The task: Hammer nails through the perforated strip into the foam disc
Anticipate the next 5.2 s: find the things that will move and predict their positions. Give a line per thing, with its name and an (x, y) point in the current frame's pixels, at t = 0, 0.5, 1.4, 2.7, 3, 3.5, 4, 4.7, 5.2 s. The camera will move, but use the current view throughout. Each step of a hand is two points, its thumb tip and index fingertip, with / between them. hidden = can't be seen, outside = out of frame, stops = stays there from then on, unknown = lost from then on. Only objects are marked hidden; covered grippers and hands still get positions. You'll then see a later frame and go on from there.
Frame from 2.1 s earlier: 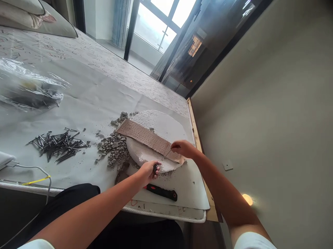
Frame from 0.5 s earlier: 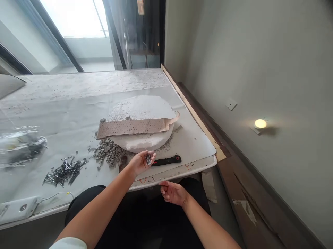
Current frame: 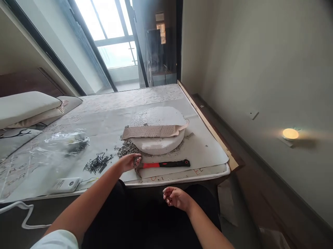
small handful of dark nails: (139, 161) (120, 166) (121, 171) (129, 171) stops
right hand: (172, 198)/(166, 192) (170, 198)/(164, 192) (171, 198)/(165, 192) (171, 197)/(166, 192) (171, 197)/(165, 192) (171, 197)/(166, 192) (170, 196)/(165, 191) (177, 169)/(174, 164) (180, 168)/(176, 162)

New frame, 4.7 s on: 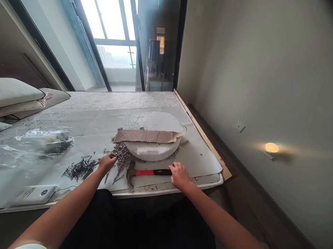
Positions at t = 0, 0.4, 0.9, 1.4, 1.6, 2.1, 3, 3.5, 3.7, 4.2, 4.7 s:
red and black claw hammer: (155, 172) (154, 173) (161, 180) (187, 156) (184, 149) (174, 132) (166, 139) (166, 144) (167, 136) (165, 146) (171, 134)
dark steel nail: (114, 157) (120, 153) (144, 134) (157, 139) stops
left hand: (115, 159)/(116, 159) (122, 153)/(123, 153) (146, 132)/(147, 136) (159, 134)/(158, 138) (159, 135)/(158, 139) (159, 136)/(158, 141) stops
right hand: (174, 178)/(170, 172) (175, 178)/(171, 170) (185, 193)/(184, 188) (197, 185)/(199, 188) (191, 174)/(194, 175) (189, 162)/(190, 159) (191, 168)/(189, 162) (192, 170)/(192, 164) (191, 166)/(192, 161) (192, 172)/(191, 165) (192, 166)/(191, 160)

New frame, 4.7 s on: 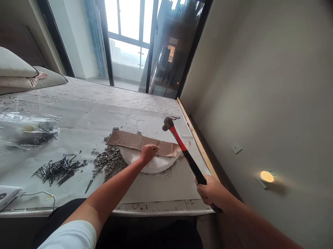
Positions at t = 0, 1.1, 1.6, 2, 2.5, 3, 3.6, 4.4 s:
red and black claw hammer: (188, 158) (186, 158) (180, 172) (182, 165) (183, 163) (180, 171) (186, 164) (173, 175)
left hand: (158, 149)/(157, 153) (159, 149)/(157, 153) (159, 149)/(157, 153) (158, 150)/(156, 154) (159, 149)/(157, 153) (159, 151)/(157, 154) (156, 151)/(157, 150) (150, 142)/(148, 143)
right hand: (198, 194)/(197, 186) (195, 195)/(194, 188) (195, 201)/(194, 193) (192, 197)/(191, 190) (193, 197)/(193, 190) (192, 202)/(192, 195) (195, 198)/(195, 191) (187, 206)/(185, 201)

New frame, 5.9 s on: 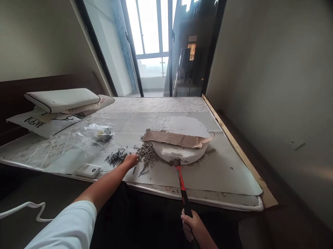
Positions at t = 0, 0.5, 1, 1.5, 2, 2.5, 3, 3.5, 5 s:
red and black claw hammer: (184, 196) (185, 193) (186, 189) (186, 186) (186, 187) (187, 187) (187, 187) (187, 188) (208, 149)
dark steel nail: hidden (143, 151) (182, 132) (185, 134) (186, 134) (186, 133) (184, 133) (184, 134) (184, 139)
left hand: (139, 161)/(139, 162) (143, 153)/(144, 153) (184, 132)/(179, 137) (187, 134)/(183, 139) (188, 134)/(184, 139) (187, 134)/(182, 139) (186, 135)/(181, 140) (187, 137)/(181, 142) (187, 141)/(185, 145)
right hand: (180, 214)/(183, 219) (182, 214)/(185, 216) (184, 213)/(186, 212) (184, 211)/(186, 212) (184, 210)/(186, 211) (184, 210)/(187, 213) (185, 211)/(186, 212) (185, 211)/(186, 210) (206, 153)/(212, 165)

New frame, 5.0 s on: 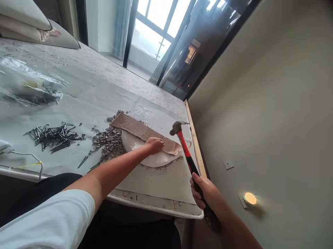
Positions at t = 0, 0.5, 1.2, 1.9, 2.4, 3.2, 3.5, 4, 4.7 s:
red and black claw hammer: (192, 166) (193, 162) (189, 166) (190, 164) (182, 171) (185, 168) (182, 171) (191, 165) (187, 168)

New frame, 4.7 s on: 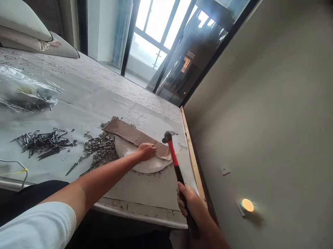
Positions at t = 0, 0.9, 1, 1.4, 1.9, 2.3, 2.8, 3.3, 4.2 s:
red and black claw hammer: (178, 174) (184, 167) (177, 172) (174, 175) (179, 172) (176, 175) (172, 172) (169, 175) (178, 166)
left hand: (157, 150)/(153, 152) (157, 150)/(153, 152) (157, 149)/(153, 152) (157, 150)/(153, 152) (157, 152)/(152, 151) (155, 154)/(156, 145) (147, 151)/(147, 139) (145, 149)/(146, 139) (145, 149)/(146, 139)
right hand: (178, 180)/(179, 193) (179, 178)/(180, 191) (176, 179)/(178, 192) (176, 181)/(177, 194) (179, 180)/(178, 193) (177, 181)/(177, 194) (173, 176)/(175, 190) (170, 179)/(174, 192) (181, 163)/(186, 178)

